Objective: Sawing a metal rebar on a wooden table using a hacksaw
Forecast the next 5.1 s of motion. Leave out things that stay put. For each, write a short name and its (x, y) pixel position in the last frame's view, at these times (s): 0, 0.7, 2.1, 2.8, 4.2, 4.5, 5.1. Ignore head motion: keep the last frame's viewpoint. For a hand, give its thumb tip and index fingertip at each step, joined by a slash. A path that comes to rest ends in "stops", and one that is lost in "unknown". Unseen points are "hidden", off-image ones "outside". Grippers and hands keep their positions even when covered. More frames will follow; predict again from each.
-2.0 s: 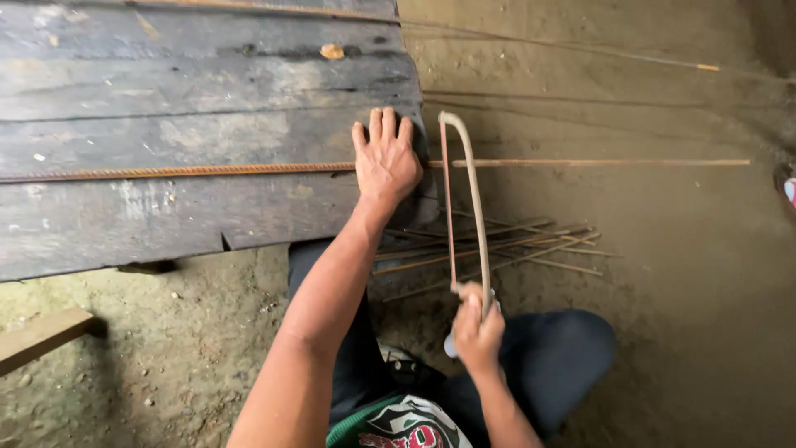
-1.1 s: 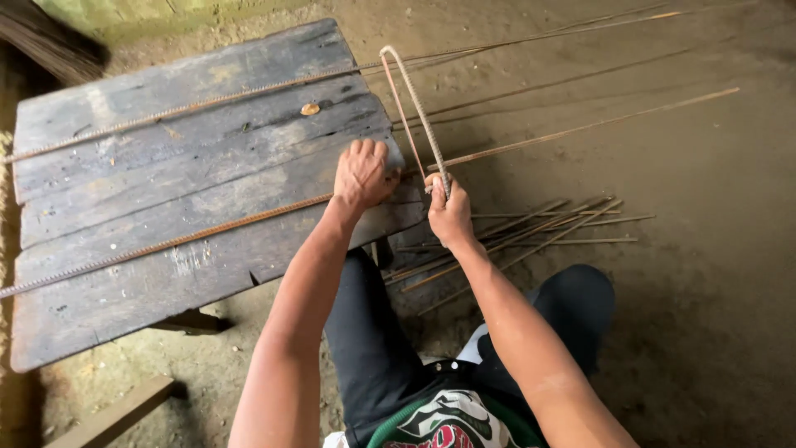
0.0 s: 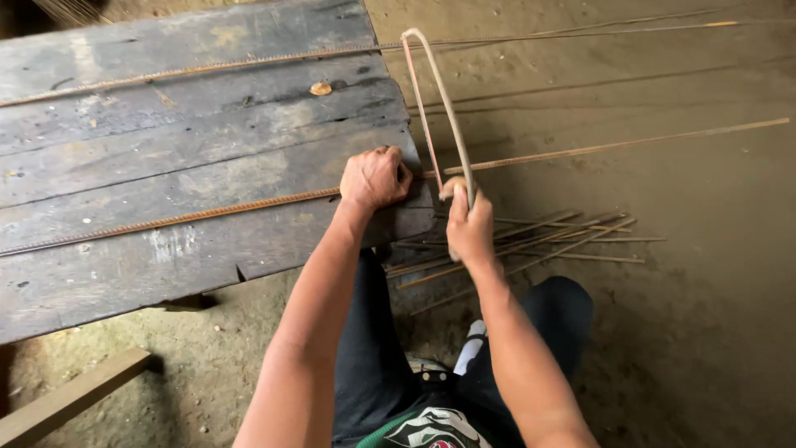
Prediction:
hacksaw with bent rebar frame: (451, 118) (448, 126) (472, 229) (477, 235) (474, 237) (449, 112) (455, 143)
right hand: (464, 190)/(448, 192) (461, 215)/(447, 215) (484, 314)/(466, 307) (481, 315)/(461, 314) (479, 320)/(461, 320) (457, 177)/(438, 185) (467, 221)/(447, 230)

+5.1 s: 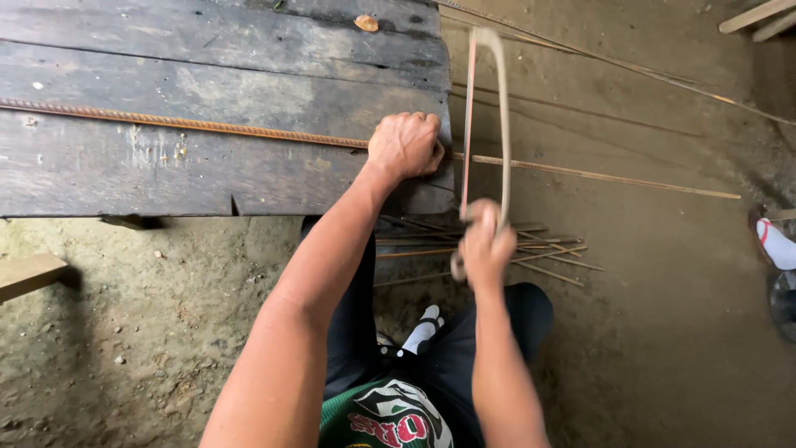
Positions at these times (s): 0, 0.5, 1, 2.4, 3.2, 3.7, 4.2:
hacksaw with bent rebar frame: (505, 137) (499, 237) (506, 145) (506, 112) (507, 186) (510, 84) (504, 194)
left hand: (434, 148)/(425, 137) (434, 148)/(425, 138) (434, 149)/(425, 136) (439, 150)/(426, 134) (448, 142)/(438, 113) (449, 142)/(437, 116) (441, 142)/(431, 121)
right hand: (492, 219)/(466, 221) (485, 312)/(463, 312) (491, 223)/(466, 223) (492, 182)/(488, 191) (491, 268)/(480, 293) (506, 158)/(490, 184) (497, 250)/(468, 279)

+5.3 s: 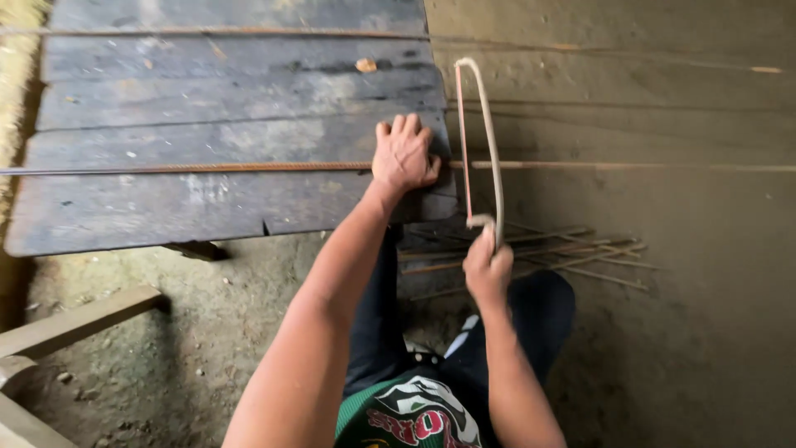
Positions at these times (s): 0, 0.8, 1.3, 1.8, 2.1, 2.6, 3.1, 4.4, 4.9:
hacksaw with bent rebar frame: (494, 156) (497, 184) (486, 110) (495, 195) (494, 120) (496, 127) (509, 235) (497, 200) (487, 126)
left hand: (432, 161)/(423, 144) (431, 162)/(424, 147) (431, 159)/(424, 143) (429, 160)/(423, 144) (429, 159)/(423, 143) (429, 159)/(422, 137) (437, 158)/(426, 114) stops
right hand: (485, 234)/(474, 256) (489, 269)/(470, 299) (479, 184)/(468, 198) (491, 256)/(474, 272) (487, 197)/(466, 233) (483, 209)/(467, 238) (494, 324)/(488, 353) (488, 297)/(476, 323) (483, 210)/(475, 235)

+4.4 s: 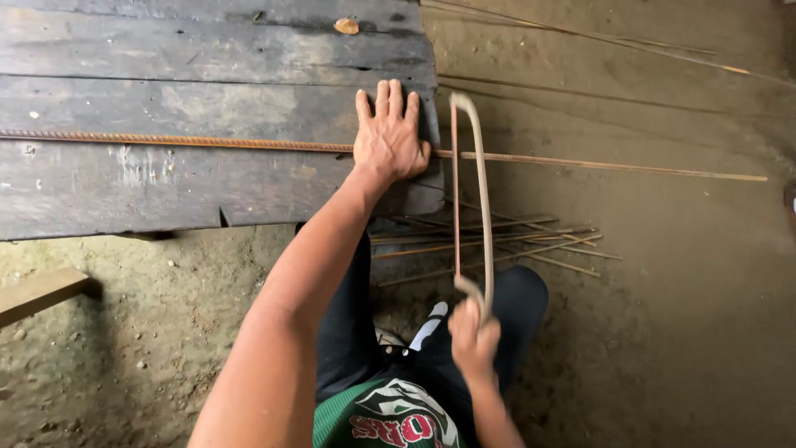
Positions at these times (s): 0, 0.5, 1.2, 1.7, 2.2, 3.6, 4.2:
hacksaw with bent rebar frame: (483, 199) (479, 118) (485, 122) (485, 141) (475, 249) (480, 136) (482, 135)
right hand: (468, 302)/(453, 327) (468, 209)/(456, 235) (471, 211)/(451, 226) (466, 230)/(450, 236) (465, 336)/(458, 358) (460, 221)/(446, 229) (470, 221)/(446, 238)

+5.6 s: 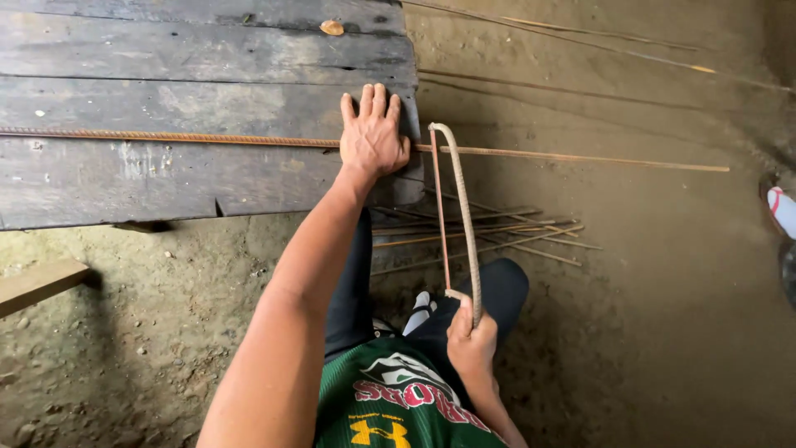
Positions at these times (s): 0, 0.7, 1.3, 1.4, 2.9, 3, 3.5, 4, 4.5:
hacksaw with bent rebar frame: (466, 220) (467, 214) (464, 195) (470, 209) (460, 151) (465, 101) (460, 218) (456, 218) (455, 113)
right hand: (464, 295)/(444, 300) (458, 288)/(443, 321) (455, 270)/(440, 309) (464, 284)/(458, 312) (455, 233)/(441, 234) (451, 179)/(435, 190) (451, 291)/(452, 287) (454, 288)/(438, 295) (447, 202)/(432, 211)

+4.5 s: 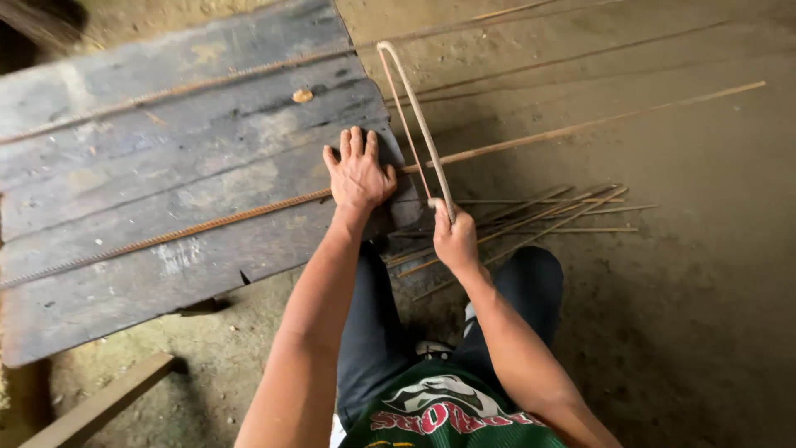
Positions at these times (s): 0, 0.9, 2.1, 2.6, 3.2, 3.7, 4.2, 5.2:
hacksaw with bent rebar frame: (423, 127) (466, 235) (443, 162) (430, 113) (438, 124) (469, 223) (454, 198) (441, 154)
right hand: (442, 209)/(434, 222) (480, 313)/(469, 311) (456, 239)/(445, 259) (447, 182)/(441, 215) (450, 215)/(444, 241) (478, 298)/(478, 328) (466, 277)/(455, 304) (459, 218)/(457, 255)

